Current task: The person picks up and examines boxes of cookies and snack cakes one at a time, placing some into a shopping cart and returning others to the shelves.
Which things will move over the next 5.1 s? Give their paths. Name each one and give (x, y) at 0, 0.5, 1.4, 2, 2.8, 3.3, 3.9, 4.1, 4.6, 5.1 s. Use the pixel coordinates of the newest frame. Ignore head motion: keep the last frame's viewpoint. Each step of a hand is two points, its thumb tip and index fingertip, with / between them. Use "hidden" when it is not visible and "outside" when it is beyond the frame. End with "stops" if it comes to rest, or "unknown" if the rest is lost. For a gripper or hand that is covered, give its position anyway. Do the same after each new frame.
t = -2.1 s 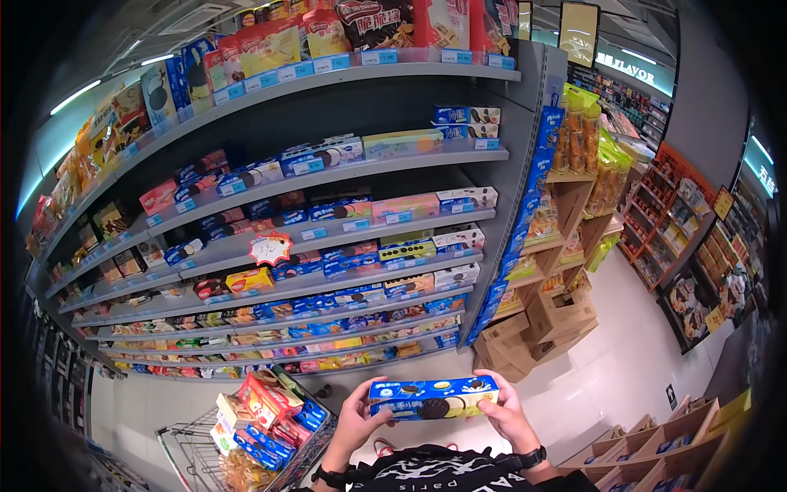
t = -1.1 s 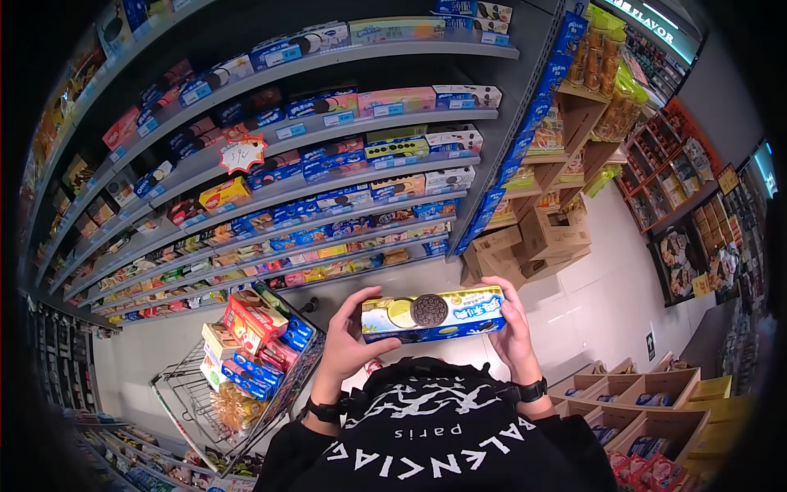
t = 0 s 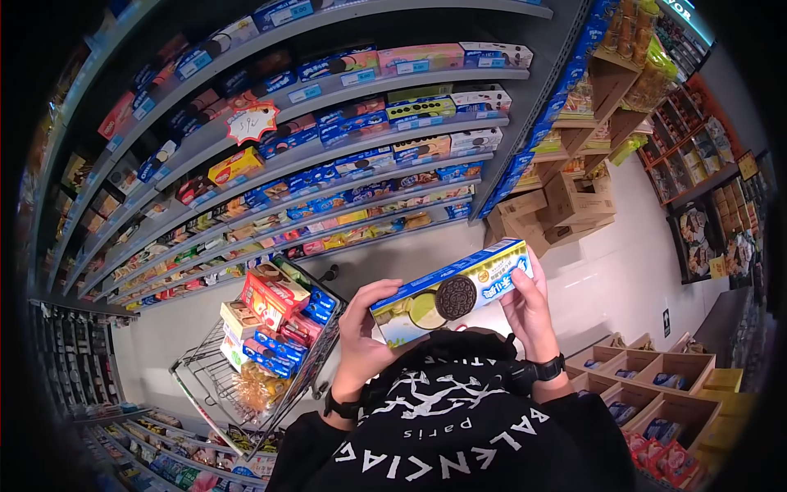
blue and yellow Oreo box: (450, 296) (407, 283) (355, 294) (352, 298) (421, 307) (538, 323) (559, 319) (556, 309) (502, 259) (404, 253)
left hand: (429, 337)/(397, 289) (362, 326)/(332, 279) (314, 318)/(284, 307) (323, 329)/(283, 293) (384, 340)/(350, 312) (504, 350)/(509, 323) (536, 352)/(541, 323) (540, 343)/(539, 310) (476, 278)/(446, 248) (391, 285)/(354, 257)
right hand: (513, 269)/(509, 240) (467, 277)/(472, 237) (402, 303)/(411, 260) (403, 286)/(407, 253) (498, 306)/(475, 268) (578, 302)/(567, 284) (589, 295)/(576, 284) (588, 287)/(575, 278) (546, 234)/(530, 227) (453, 211)/(440, 224)

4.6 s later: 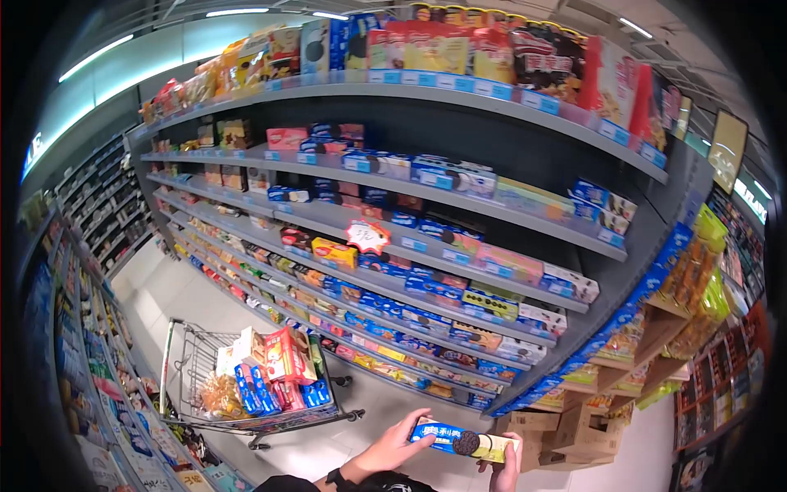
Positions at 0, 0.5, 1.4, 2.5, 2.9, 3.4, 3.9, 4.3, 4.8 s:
blue and yellow Oreo box: (465, 443) (400, 398) (375, 345) (411, 326) (411, 328) (410, 328) (405, 332) (406, 336) (392, 341)
left hand: (434, 442)/(430, 412) (376, 411)/(368, 377) (324, 338)/(337, 341) (357, 310)/(369, 314) (364, 311)/(381, 318) (356, 313)/(372, 318) (354, 309)/(369, 317) (357, 314)/(369, 319) (337, 319)/(378, 332)
right hand: (512, 443)/(505, 433) (453, 392)/(439, 396) (422, 340)/(420, 338) (465, 323)/(451, 322) (466, 332)/(452, 335) (463, 334)/(454, 333) (451, 342)/(437, 335) (448, 348)/(438, 341) (454, 344)/(421, 349)

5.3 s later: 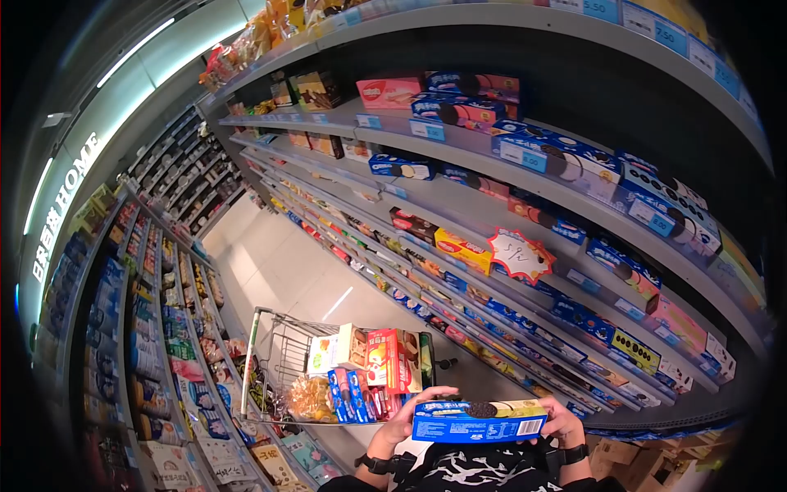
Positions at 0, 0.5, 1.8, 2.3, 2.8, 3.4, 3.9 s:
blue and yellow Oreo box: (480, 421) (427, 409) (362, 410) (343, 430) (332, 437) (326, 440) (322, 441)
left hand: (407, 428)/(452, 392) (353, 417)/(371, 400) (317, 391)/(329, 415) (315, 402)/(316, 425) (306, 410)/(308, 432) (302, 412)/(311, 422) (299, 416)/(312, 409)
right hand: (545, 436)/(518, 415) (488, 419)/(467, 395) (402, 422)/(391, 429) (362, 450)/(359, 450) (350, 458)/(353, 460) (329, 469)/(344, 464) (332, 482)/(344, 474)

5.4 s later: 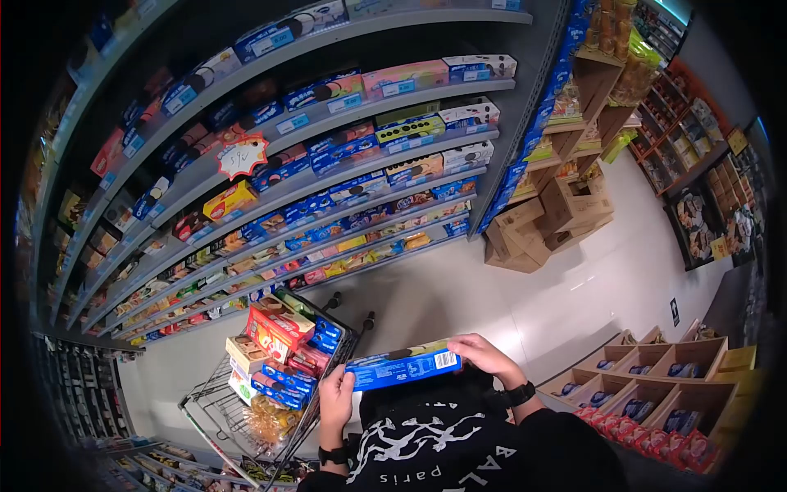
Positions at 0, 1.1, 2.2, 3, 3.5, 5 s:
blue and yellow Oreo box: (402, 365) (456, 262) (402, 114) (396, 65) stops
left hand: (350, 371)/(353, 371) (430, 274)/(405, 244) (378, 163)/(357, 146) (362, 184)/(355, 179) (356, 226)/(350, 223) (312, 377)/(310, 381)
right hand: (449, 343)/(441, 352) (493, 271)/(498, 243) (427, 111)/(419, 89) (414, 54)/(415, 51) (412, 125)/(406, 119) (518, 341)/(517, 333)

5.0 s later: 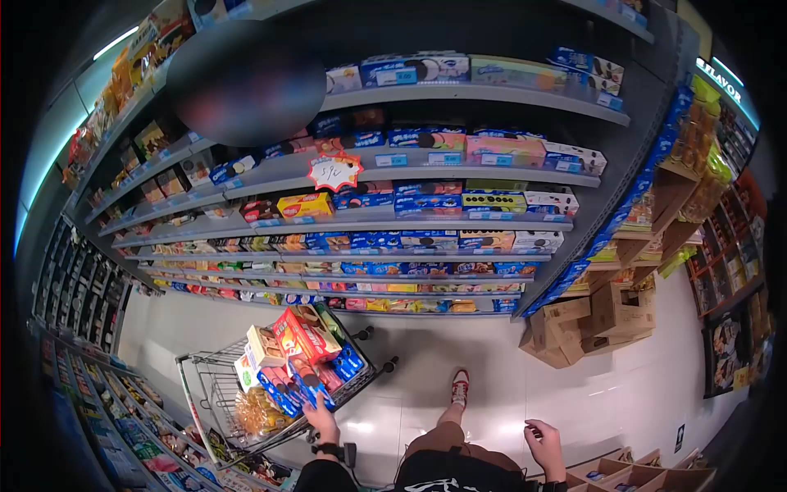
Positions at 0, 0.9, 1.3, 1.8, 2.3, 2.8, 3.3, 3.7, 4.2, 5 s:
blue and red Oreo box: (309, 380) (439, 421) (440, 416) (359, 399) (370, 352) (376, 346) (388, 356) (353, 360) (373, 364) (383, 305)
left hand: (320, 394)/(316, 397) (420, 448)/(395, 409) (403, 435)/(395, 407) (380, 407)/(350, 380) (340, 389)/(309, 361) (350, 380)/(322, 351) (370, 367)/(351, 353) (393, 395)/(386, 372) (341, 369)/(324, 352) (332, 324)/(331, 309)
right hand: (527, 430)/(529, 422) (497, 407)/(489, 386) (463, 417)/(470, 390) (389, 372)/(393, 345) (415, 326)/(406, 320) (426, 328)/(423, 293) (393, 381)/(379, 314) (382, 390)/(375, 353) (423, 367)/(414, 327) (430, 286)/(429, 262)

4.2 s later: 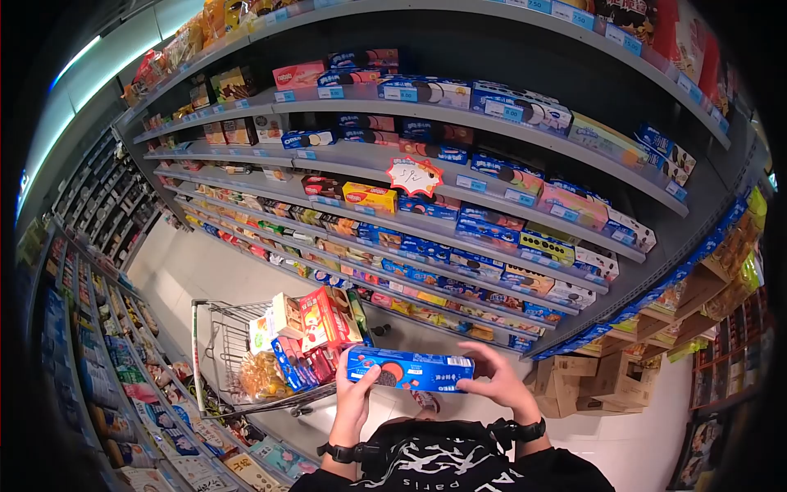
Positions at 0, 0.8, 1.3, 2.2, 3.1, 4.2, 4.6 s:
blue and red Oreo box: (409, 370) (435, 320) (427, 294) (427, 157) stops
blue and pink Oreo box: (289, 365) (289, 365) (289, 365) (289, 365) (288, 362) (396, 413) (391, 424)
left hand: (381, 368)/(367, 347) (386, 325)/(387, 310) (397, 321)/(367, 284) (317, 359)/(305, 360) (299, 369)/(295, 379) (345, 426)/(345, 402) (330, 453)/(328, 410)
right hand: (458, 386)/(459, 348) (485, 316)/(488, 294) (468, 278)/(466, 263) (443, 159)/(448, 150) (463, 239)/(455, 232) (456, 413)/(446, 387) (450, 414)/(435, 388)

